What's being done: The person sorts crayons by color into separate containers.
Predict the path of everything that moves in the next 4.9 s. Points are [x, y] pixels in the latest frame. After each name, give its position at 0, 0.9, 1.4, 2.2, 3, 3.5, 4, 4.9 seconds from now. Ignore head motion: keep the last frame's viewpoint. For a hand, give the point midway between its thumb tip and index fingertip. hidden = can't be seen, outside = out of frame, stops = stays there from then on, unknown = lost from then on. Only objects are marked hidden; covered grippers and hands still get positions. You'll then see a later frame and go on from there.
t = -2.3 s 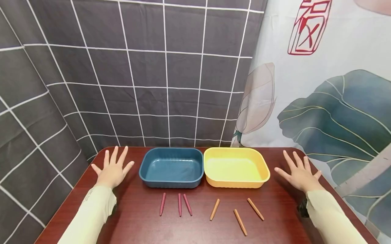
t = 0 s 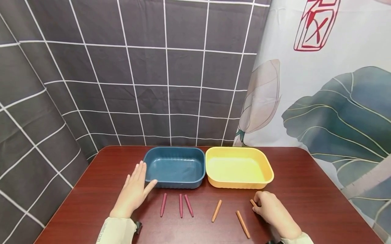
orange crayon: [255, 205] [253, 199] [251, 196] [240, 176] [226, 169] [219, 169] [210, 170] [210, 170]
right hand: [257, 208] [254, 200] [251, 191] [240, 171] [226, 163] [220, 165] [218, 166] [227, 164]

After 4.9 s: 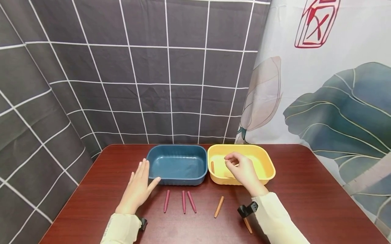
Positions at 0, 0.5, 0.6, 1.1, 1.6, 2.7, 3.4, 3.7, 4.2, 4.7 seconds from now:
orange crayon: [247, 223] [247, 223] [247, 223] [247, 223] [247, 223] [240, 208] [238, 203] [236, 197] [233, 187] [230, 169]
right hand: [229, 161] [231, 176] [232, 179] [231, 196] [238, 207] [242, 208] [237, 195] [237, 189] [233, 176] [232, 161]

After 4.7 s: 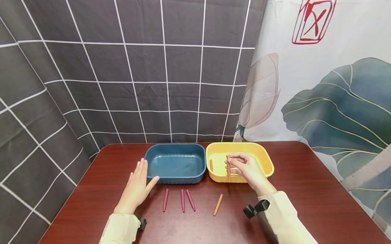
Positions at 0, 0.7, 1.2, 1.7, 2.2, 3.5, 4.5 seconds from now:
orange crayon: [229, 167] [223, 163] [221, 166] [223, 167] [219, 166] stops
right hand: [230, 159] [225, 153] [223, 159] [224, 161] [224, 160] [223, 180] [224, 200]

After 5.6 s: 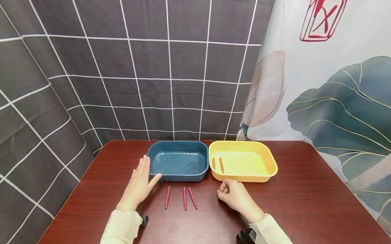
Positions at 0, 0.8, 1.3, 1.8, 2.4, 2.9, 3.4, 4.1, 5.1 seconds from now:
orange crayon: [219, 194] [216, 193] [223, 180] [233, 165] [233, 161] [235, 164] [228, 164] stops
right hand: [222, 195] [217, 184] [225, 170] [236, 155] [237, 150] [237, 156] [237, 157] [233, 155] [209, 173]

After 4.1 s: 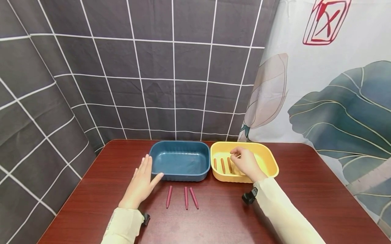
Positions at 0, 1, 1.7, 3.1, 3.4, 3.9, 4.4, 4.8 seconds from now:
dark pink crayon: [194, 198] [194, 198] [194, 198] [192, 192] [192, 191] [191, 187] [192, 178] [187, 166]
right hand: [235, 156] [211, 173] [199, 190] [195, 194] [194, 193] [194, 187] [193, 173] [188, 161]

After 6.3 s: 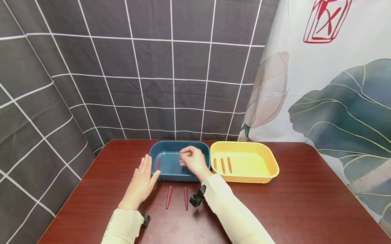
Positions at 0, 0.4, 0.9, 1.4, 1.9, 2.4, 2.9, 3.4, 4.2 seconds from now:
dark pink crayon: [186, 198] [186, 198] [186, 198] [186, 198] [186, 199] [186, 197] [187, 194] [186, 192] [184, 190]
right hand: [183, 155] [186, 159] [189, 173] [189, 186] [191, 196] [189, 198] [191, 197] [189, 195] [184, 187]

